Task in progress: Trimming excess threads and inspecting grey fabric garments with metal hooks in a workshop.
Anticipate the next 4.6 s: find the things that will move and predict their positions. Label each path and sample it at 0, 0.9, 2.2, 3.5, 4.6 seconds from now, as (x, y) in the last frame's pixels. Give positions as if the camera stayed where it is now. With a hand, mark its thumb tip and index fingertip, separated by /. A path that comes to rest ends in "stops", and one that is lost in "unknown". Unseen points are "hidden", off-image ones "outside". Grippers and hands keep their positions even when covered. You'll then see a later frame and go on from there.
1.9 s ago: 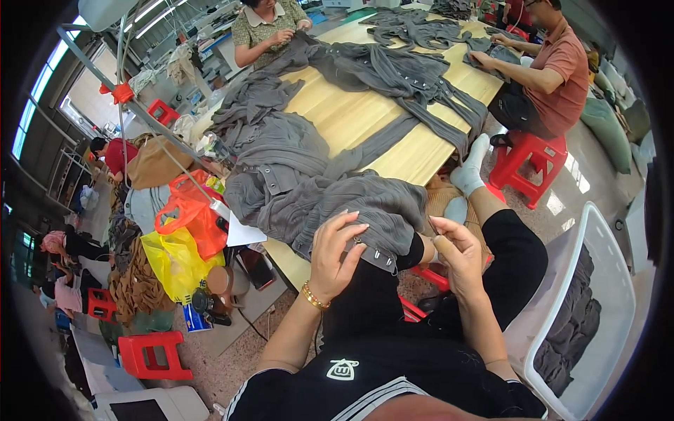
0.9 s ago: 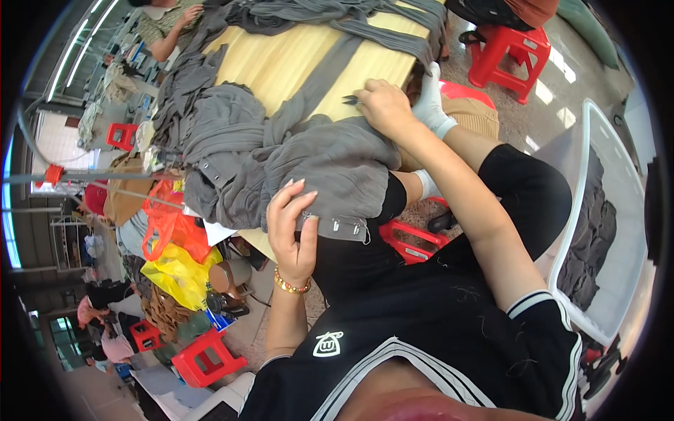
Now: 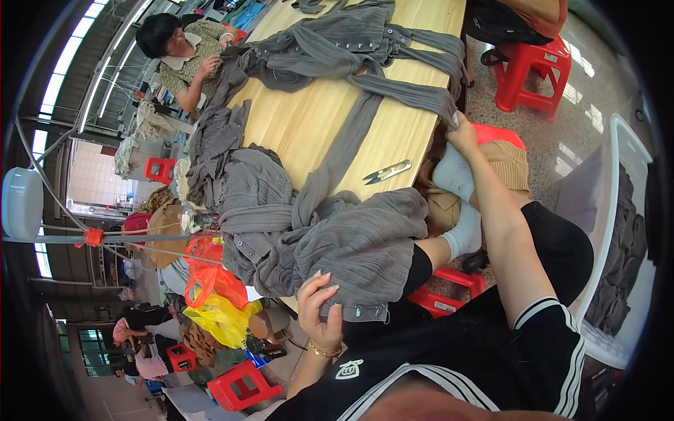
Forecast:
left hand: (340, 303)/(333, 288) (343, 302)/(335, 287) (347, 301)/(339, 285) (476, 188)/(491, 197) (474, 196)/(497, 204)

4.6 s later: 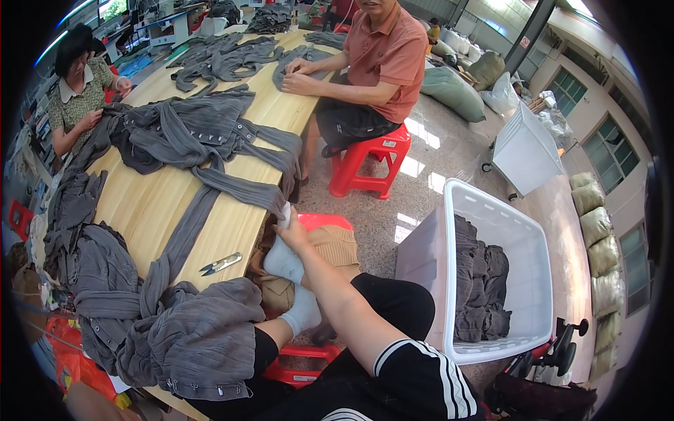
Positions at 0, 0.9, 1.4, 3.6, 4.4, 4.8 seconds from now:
left hand: (311, 277)/(335, 280) (333, 285)/(340, 280) (319, 279)/(339, 281) (310, 341)/(312, 325) (263, 383)/(268, 384) (261, 388)/(265, 385)

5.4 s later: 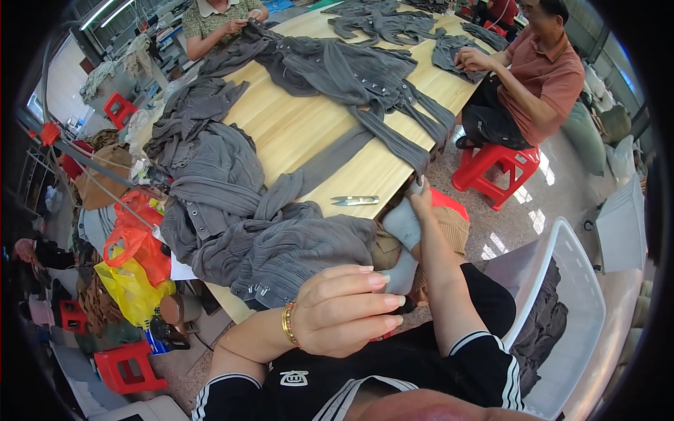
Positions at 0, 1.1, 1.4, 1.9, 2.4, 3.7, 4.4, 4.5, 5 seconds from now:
metal thread snips: (356, 200) hidden hidden (384, 236) (368, 288) (378, 324) (379, 337) (378, 337) (353, 330)
grey ribbed garment with metal hooks: (300, 253) (300, 253) (300, 253) (304, 277) (306, 282) (306, 282) (310, 290) stops
left hand: (387, 319)/(393, 315) (231, 263)/(232, 248) (275, 296)/(276, 276) (249, 269)/(264, 249) (249, 283)/(252, 271) (277, 295)/(277, 289) (315, 328)/(334, 323) (316, 328)/(334, 325) (318, 333)/(332, 334)
right hand: (405, 190)/(420, 173) (355, 191)/(359, 177) (353, 196)/(355, 185) (384, 201)/(381, 197) (352, 303)/(351, 282) (368, 337)/(369, 331) (362, 354)/(364, 349) (362, 356)/(365, 350) (354, 344)/(344, 330)

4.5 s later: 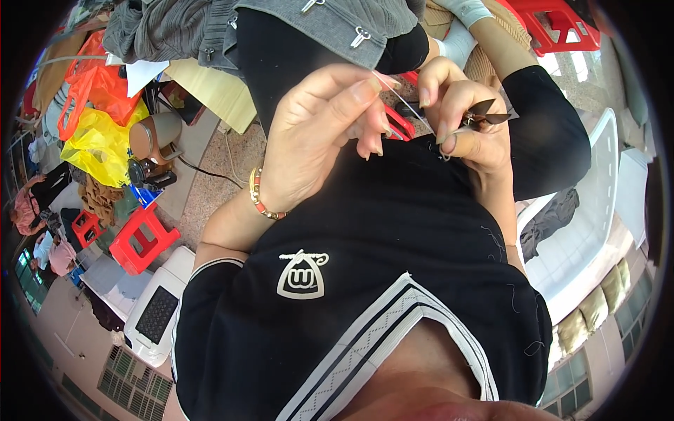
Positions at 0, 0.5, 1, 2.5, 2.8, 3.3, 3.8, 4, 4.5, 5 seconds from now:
metal thread snips: (480, 115) (428, 95) (388, 93) (432, 71) (412, 70) (434, 57) (434, 57) (419, 61) (415, 58) (398, 49)
grey ribbed garment with metal hooks: (348, 17) (346, 23) (347, 24) outside outside outside outside outside (370, 5) outside
left hand: (357, 83)/(388, 83) (358, 96)/(381, 102) (362, 106)/(382, 114) (328, 98)/(319, 84) (303, 35)/(314, 2) (295, 66)/(292, 45) (306, 58)/(330, 16) (305, 47)/(332, 14) (317, 30)/(336, 17) (334, 18)/(348, 5)
right hand: (436, 149)/(443, 139) (419, 127)/(403, 97) (397, 100)/(373, 81) (415, 97)/(410, 54) (389, 86)/(384, 47) (404, 70)/(404, 34) (411, 69)/(409, 26) (393, 76)/(390, 26) (386, 77)/(382, 32) (396, 72)/(381, 26)

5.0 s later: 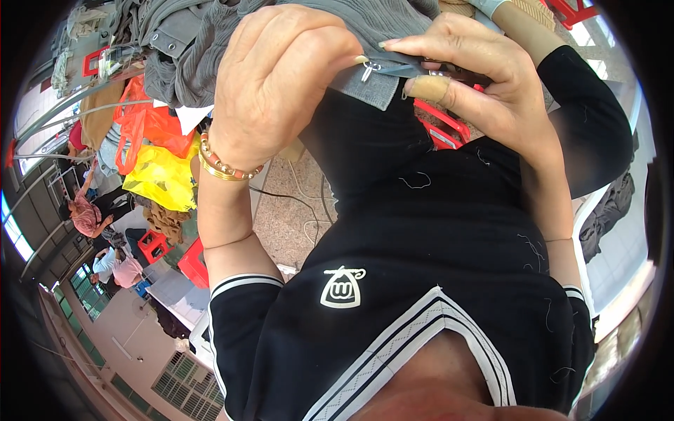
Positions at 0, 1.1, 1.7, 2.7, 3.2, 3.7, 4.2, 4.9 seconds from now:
metal thread snips: (413, 69) (404, 61) (404, 34) (447, 48) outside outside hidden hidden
grey ribbed garment with metal hooks: (374, 26) (374, 24) (331, 24) (344, 14) outside outside outside outside
left hand: (345, 53)/(351, 40) (351, 49)/(353, 38) (261, 48)/(274, 21) (296, 84)/(315, 43) outside outside outside outside
right hand: (417, 93)/(390, 51) (415, 84)/(383, 40) (395, 54)/(376, 11) (434, 73)/(421, 16) (465, 2)/outside outside outside outside

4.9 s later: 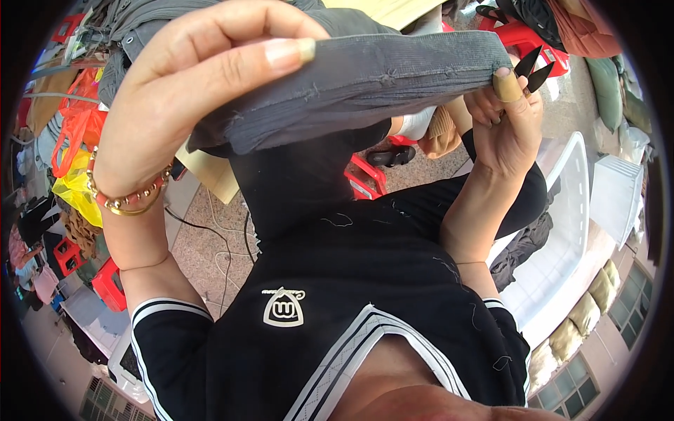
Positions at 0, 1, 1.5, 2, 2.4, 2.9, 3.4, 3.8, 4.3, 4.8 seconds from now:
metal thread snips: (529, 78) (339, 109) (351, 109) (343, 113) (356, 101) (445, 80) (360, 105) (334, 117) (333, 115) (343, 111)
grey ribbed garment with metal hooks: (363, 82) (286, 131) (288, 131) (285, 135) (285, 134) (312, 115) (292, 119) (277, 123) (274, 125) (279, 125)
left hand: (290, 48)/(319, 49) (250, 110)/(264, 75) (245, 106)/(261, 74) (250, 104)/(264, 74) (250, 100)/(270, 72) (250, 90)/(282, 57) (243, 105)/(254, 67) (258, 100)/(264, 69) stops
right hand: (502, 80)/(494, 63) (338, 134)/(324, 87) (352, 137)/(337, 90) (352, 141)/(332, 94) (363, 115)/(342, 81) (401, 92)/(401, 78) (360, 124)/(348, 79) (343, 141)/(324, 96) (345, 132)/(322, 98) (360, 122)/(333, 95)

